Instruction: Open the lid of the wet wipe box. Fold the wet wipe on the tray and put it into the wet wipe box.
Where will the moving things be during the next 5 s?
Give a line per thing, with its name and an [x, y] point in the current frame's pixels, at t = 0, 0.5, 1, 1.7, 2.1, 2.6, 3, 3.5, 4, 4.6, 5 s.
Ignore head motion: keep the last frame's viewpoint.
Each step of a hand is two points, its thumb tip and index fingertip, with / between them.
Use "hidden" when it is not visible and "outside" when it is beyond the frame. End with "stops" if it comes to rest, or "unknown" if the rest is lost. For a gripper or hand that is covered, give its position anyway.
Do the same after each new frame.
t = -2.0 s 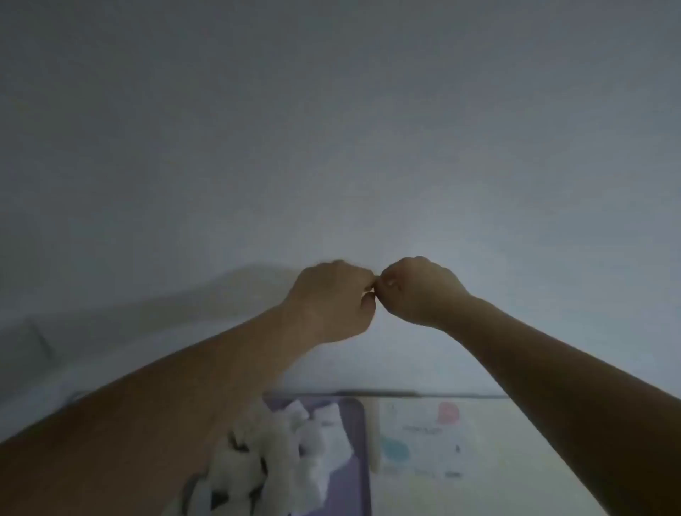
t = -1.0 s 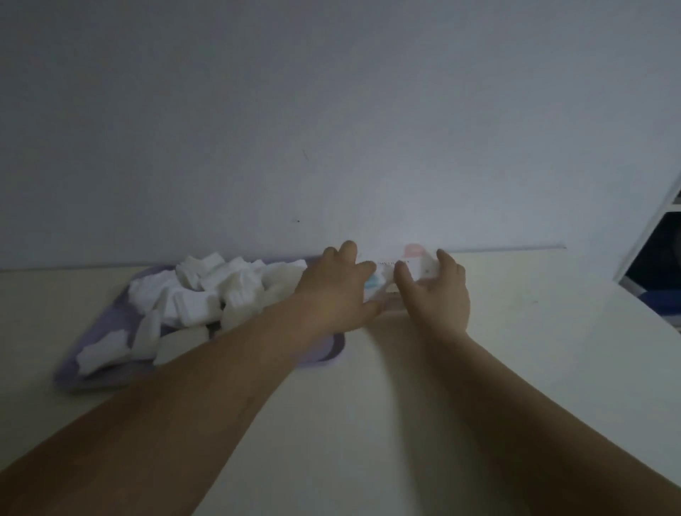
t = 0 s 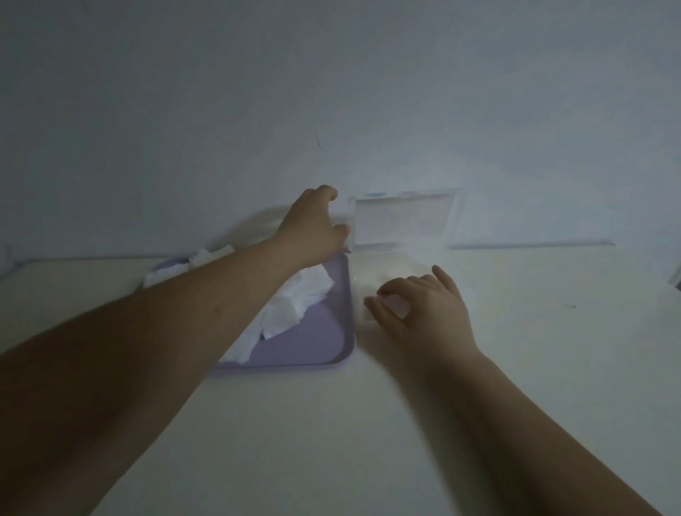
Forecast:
clear wet wipe box lid: [404, 218] [416, 258] [410, 219] [398, 250] stops
stack of white wet wipes: [279, 314] [279, 314] [279, 314] [279, 314] [277, 308] [309, 289] [313, 294] [314, 289] [318, 284] [326, 277] [330, 290]
left hand: [349, 227]/[335, 197] [248, 288]/[253, 278] [372, 306]/[379, 309] [236, 302]/[250, 274] [244, 336]/[247, 321] [289, 300]/[287, 276] [295, 306]/[285, 286] [292, 312]/[289, 261] [296, 309]/[294, 292] [271, 302]/[288, 278] [283, 321]/[272, 314]
right hand: [374, 300]/[384, 301] [358, 298]/[362, 270] [398, 255]/[387, 208] [290, 310]/[287, 288] [300, 316]/[301, 295] [311, 309]/[312, 294] [323, 313]/[311, 291] [295, 313]/[303, 277] [303, 303]/[313, 259] [310, 290]/[312, 273] [311, 299]/[321, 280]

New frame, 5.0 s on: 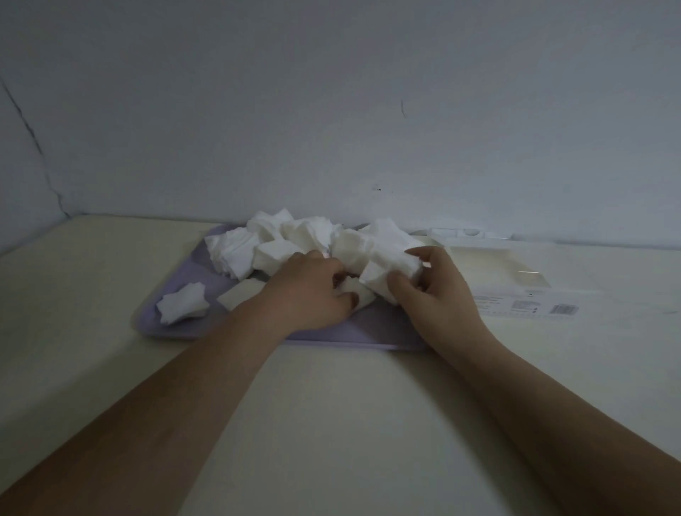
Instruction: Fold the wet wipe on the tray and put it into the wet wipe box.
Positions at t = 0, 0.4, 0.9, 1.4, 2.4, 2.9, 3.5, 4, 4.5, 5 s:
stack of white wet wipes: [392, 272] [403, 263] [375, 278] [377, 286] [366, 278] [398, 245] [489, 255] [473, 260] [470, 257] [466, 254]
stack of white wet wipes: hidden hidden hidden hidden hidden [406, 284] [406, 284] [406, 284] [406, 284] [391, 276]
left hand: [358, 296]/[341, 289] [358, 292]/[357, 277] [364, 285]/[365, 262] [369, 287]/[375, 270] [365, 299]/[360, 287] [389, 265]/[391, 242] [469, 271]/[476, 265] [457, 270]/[463, 266] [401, 281]/[398, 272] [377, 294]/[371, 287]
right hand: [394, 275]/[405, 256] [404, 267]/[418, 242] [391, 280]/[398, 244] [391, 292]/[383, 268] [389, 303]/[372, 250] [398, 259]/[396, 245] [478, 259]/[505, 245] [466, 263]/[467, 253] [478, 244]/[461, 232] [402, 295]/[404, 256]

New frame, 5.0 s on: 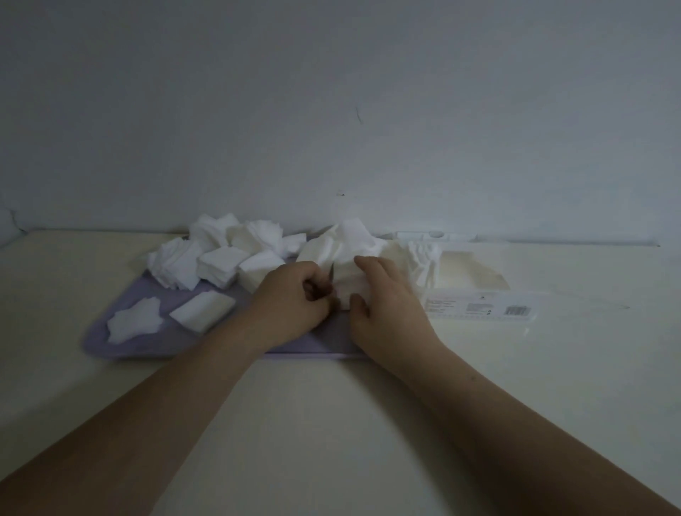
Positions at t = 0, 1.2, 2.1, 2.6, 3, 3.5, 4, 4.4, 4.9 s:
stack of white wet wipes: [349, 283] [337, 294] [336, 285] [336, 288] [328, 289] [343, 269] [342, 282] stops
left hand: [336, 301]/[329, 295] [305, 253]/[313, 253] [325, 278]/[332, 269] [323, 269]/[328, 273] [311, 268]/[317, 269] [316, 255]/[318, 257] [328, 277]/[325, 276] [330, 281]/[328, 255] [323, 287]/[317, 274]
right hand: [359, 302]/[360, 263] [342, 295]/[338, 285] [342, 290]/[345, 279] [341, 289]/[352, 262] [334, 287]/[344, 284] [359, 275]/[378, 245] [352, 282]/[356, 258] [349, 285]/[354, 261] [381, 274]/[368, 257]

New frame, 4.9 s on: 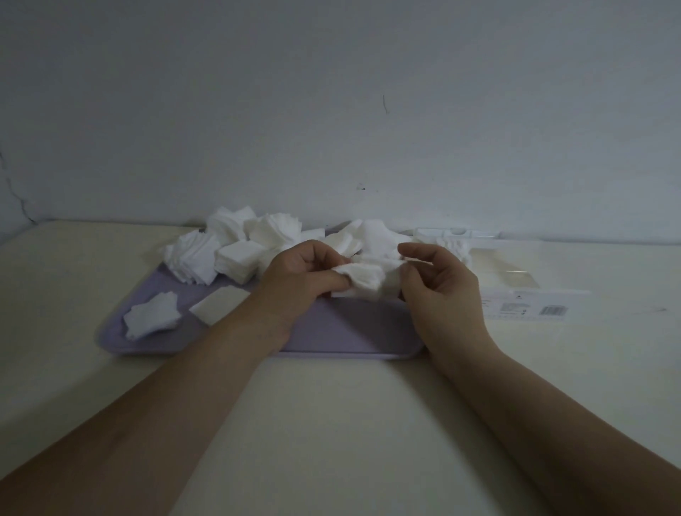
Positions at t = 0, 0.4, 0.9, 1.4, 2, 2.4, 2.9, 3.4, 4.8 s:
stack of white wet wipes: [369, 279] [370, 287] [375, 275] [400, 260] [401, 264] [394, 267] [370, 285] [376, 281] [378, 280]
left hand: [353, 283]/[347, 270] [359, 288]/[355, 268] [365, 293]/[356, 283] [349, 288]/[362, 285] [345, 290]/[340, 273] [342, 276]/[345, 263] [362, 294]/[357, 274] [362, 286]/[346, 274] [354, 283]/[363, 274]
right hand: [412, 271]/[399, 252] [398, 273]/[389, 250] [381, 286]/[374, 254] [411, 269]/[404, 252] [414, 269]/[407, 250] [400, 271]/[406, 253] [390, 280]/[380, 257] [387, 273]/[388, 259] [403, 271]/[390, 253]

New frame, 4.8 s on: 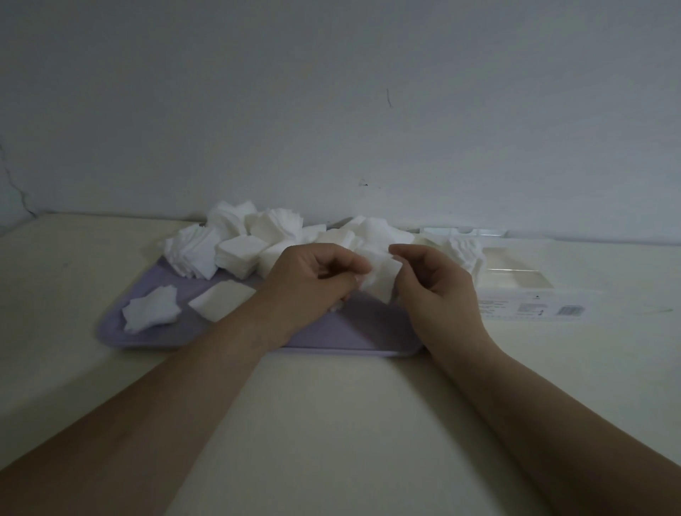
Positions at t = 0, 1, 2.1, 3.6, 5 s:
stack of white wet wipes: [380, 276] [378, 282] [371, 278] [365, 272] [374, 256]
left hand: [355, 278]/[365, 270] [342, 290]/[328, 269] [358, 271]/[355, 262] [344, 258]/[342, 255] [364, 266]/[352, 285]
right hand: [405, 267]/[392, 248] [392, 286]/[375, 257] [388, 283]/[384, 250] [379, 294]/[379, 254] [386, 285]/[387, 249]

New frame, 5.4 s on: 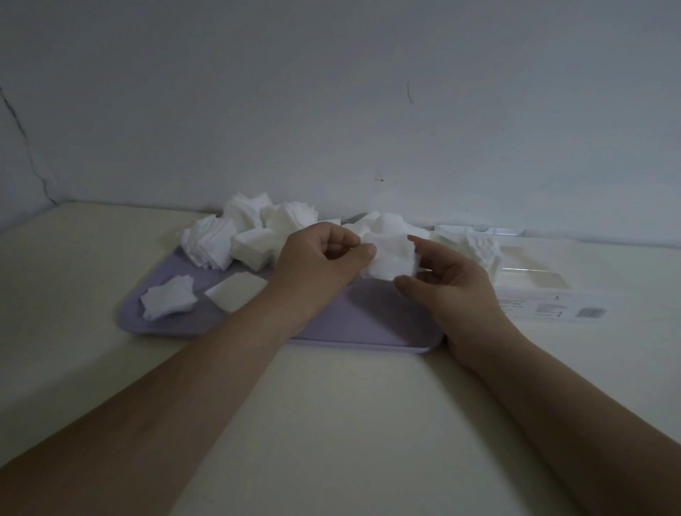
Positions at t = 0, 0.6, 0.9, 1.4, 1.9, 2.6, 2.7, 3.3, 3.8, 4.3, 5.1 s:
stack of white wet wipes: [388, 257] [387, 254] [388, 265] [384, 268] [389, 269] [400, 229] [422, 221] [546, 239] [514, 259] stops
small stack of white wet wipes: [355, 237] [355, 237] [355, 237] [355, 237] [355, 237] [355, 237] [355, 237] [355, 237] [355, 237] [357, 252] [361, 275]
left hand: [366, 247]/[358, 251] [342, 231]/[337, 238] [366, 263]/[359, 248] [371, 263]/[361, 253] [386, 291]/[378, 264] [390, 249]/[397, 237] [414, 240]/[417, 229] [495, 264]/[500, 256] [497, 262]/[502, 262] [397, 270]/[388, 247] [361, 283]/[353, 247]
right hand: [398, 285]/[403, 244] [404, 281]/[407, 243] [398, 286]/[402, 248] [396, 294]/[394, 249] [402, 287]/[400, 236] [410, 243]/[422, 203] [431, 231]/[435, 200] [552, 237]/[555, 245] [519, 262]/[514, 251] [517, 235]/[501, 238] [407, 303]/[395, 299]

